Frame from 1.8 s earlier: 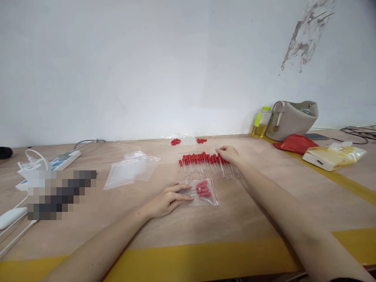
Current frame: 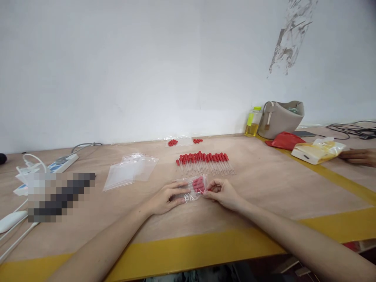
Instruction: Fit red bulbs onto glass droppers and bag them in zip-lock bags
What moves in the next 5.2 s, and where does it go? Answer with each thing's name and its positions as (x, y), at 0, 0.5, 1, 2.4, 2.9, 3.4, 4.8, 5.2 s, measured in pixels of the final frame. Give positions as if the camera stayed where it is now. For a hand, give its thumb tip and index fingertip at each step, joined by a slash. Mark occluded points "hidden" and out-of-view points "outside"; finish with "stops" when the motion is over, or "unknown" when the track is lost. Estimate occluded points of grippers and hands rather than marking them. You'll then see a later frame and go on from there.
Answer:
clear zip-lock bag: (192, 189) (194, 189) (190, 196) (163, 161) stops
clear zip-lock bag: hidden hidden hidden (138, 165) (147, 161) (180, 190) (191, 188) (195, 188)
glass dropper with red bulb: hidden hidden hidden hidden hidden (189, 161) (221, 166) (206, 176)
left hand: (184, 200)/(192, 191) (185, 201)/(192, 189) (179, 209)/(187, 197) (143, 163)/(135, 161) (148, 158)/(148, 154) (173, 195)/(179, 187) (180, 196)/(186, 184) (182, 200)/(189, 183)
right hand: (203, 193)/(209, 191) (207, 189)/(211, 190) (207, 187)/(210, 180) (200, 190)/(201, 189) (202, 182)/(202, 183) (183, 155)/(187, 155) (230, 156)/(231, 161) (214, 173)/(216, 174)

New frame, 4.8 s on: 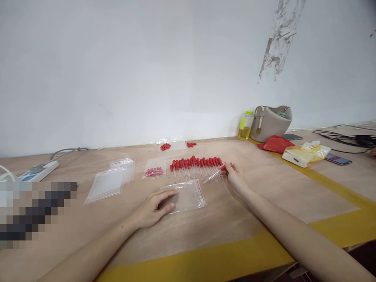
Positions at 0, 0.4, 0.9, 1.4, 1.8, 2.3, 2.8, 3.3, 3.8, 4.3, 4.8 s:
clear zip-lock bag: (184, 197) (188, 197) (190, 199) stops
glass dropper with red bulb: (215, 174) (199, 187) (192, 197) stops
glass dropper with red bulb: hidden hidden hidden (196, 164) (199, 162) (214, 176) (202, 187) (191, 197) stops
glass dropper with red bulb: hidden hidden hidden hidden hidden hidden hidden hidden (211, 164) (210, 161) (215, 178)
left hand: (173, 206)/(179, 192) (175, 211)/(182, 191) (180, 214)/(186, 192) (175, 206)/(183, 200) (174, 205)/(183, 200) (175, 204)/(184, 200) (176, 207)/(183, 196) (177, 207)/(183, 196) stops
right hand: (224, 161)/(225, 166) (209, 180)/(210, 181) (203, 196)/(200, 194) (195, 157)/(196, 158) (200, 149)/(199, 153) (224, 163)/(225, 169) (212, 177)/(216, 180) (204, 194)/(202, 195) (208, 159)/(207, 161) (209, 151)/(210, 155) (221, 165)/(224, 169)

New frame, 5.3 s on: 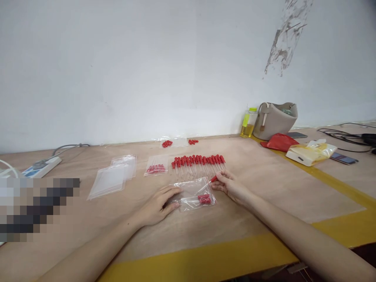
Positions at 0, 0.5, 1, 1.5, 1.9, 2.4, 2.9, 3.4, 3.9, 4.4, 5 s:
glass dropper with red bulb: (207, 185) (194, 196) (193, 196) (192, 194) (192, 194) (192, 194) (192, 194) hidden hidden hidden hidden
glass dropper with red bulb: hidden hidden hidden hidden hidden (213, 163) (216, 176) (198, 188) (191, 190) (189, 188) (189, 188)
right hand: (215, 174)/(219, 177) (208, 198)/(205, 193) (206, 198)/(205, 196) (209, 177)/(210, 176) (205, 163)/(205, 155) (211, 161)/(208, 159) (216, 171)/(222, 166) (208, 187)/(211, 181) (205, 189)/(202, 188) (206, 181)/(206, 182) (201, 164)/(202, 157)

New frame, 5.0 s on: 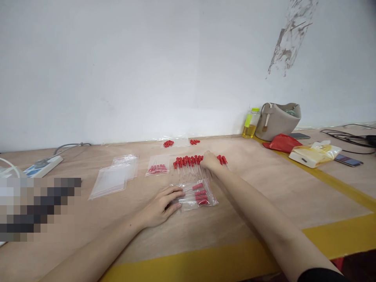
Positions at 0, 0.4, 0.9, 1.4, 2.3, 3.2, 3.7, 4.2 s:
clear zip-lock bag: (195, 195) (196, 194) (195, 195) (195, 195) (200, 195) (147, 165) stops
glass dropper with red bulb: hidden (217, 159) (214, 177) (197, 193) hidden hidden hidden hidden
left hand: (180, 204)/(188, 195) (180, 204)/(188, 194) (180, 204)/(189, 194) (181, 204)/(189, 194) (178, 199)/(182, 187) (150, 164)/(149, 153) unknown
right hand: (203, 164)/(204, 157) (216, 159)/(218, 148) (216, 175)/(220, 170) (209, 189)/(207, 185) (208, 184)/(204, 185) (210, 193)/(210, 194) (212, 196)/(210, 194) (213, 198)/(210, 196)

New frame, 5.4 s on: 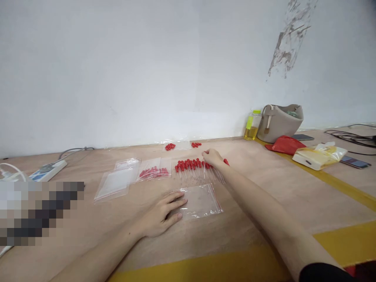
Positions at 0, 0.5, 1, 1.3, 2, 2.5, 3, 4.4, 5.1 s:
glass dropper with red bulb: (204, 163) (224, 179) (210, 196) (200, 201) (201, 204) stops
glass dropper with red bulb: hidden hidden hidden hidden hidden (209, 163) (230, 170) (201, 198) (200, 201)
left hand: (180, 215)/(188, 200) (182, 215)/(189, 199) (183, 215)/(187, 192) (184, 214)/(189, 194) (182, 212)/(191, 202) (181, 212)/(190, 202) (180, 211)/(191, 202) (182, 209)/(189, 192) (181, 208)/(184, 206)
right hand: (203, 153)/(204, 156) (229, 165)/(232, 170) (220, 198)/(220, 194) (211, 200)/(209, 197) (218, 167)/(217, 168) (207, 160)/(207, 161) (235, 155)/(234, 155) (215, 197)/(213, 195) (208, 171)/(207, 166)

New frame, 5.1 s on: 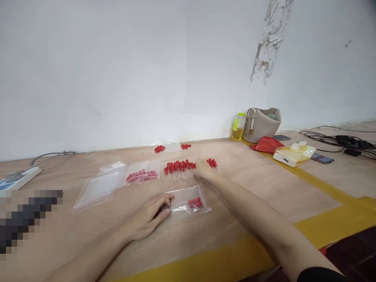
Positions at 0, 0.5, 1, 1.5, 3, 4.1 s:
glass dropper with red bulb: hidden (200, 167) (211, 177) (192, 197) (188, 200) (188, 200)
glass dropper with red bulb: hidden hidden hidden hidden (212, 175) (187, 198)
left hand: (169, 210)/(171, 209) (169, 214)/(177, 202) (169, 213)/(176, 198) stops
right hand: (196, 172)/(196, 167) (198, 167)/(199, 162) (210, 173)/(216, 170) (203, 195)/(203, 191) (211, 172)/(217, 166) (203, 193)/(198, 194)

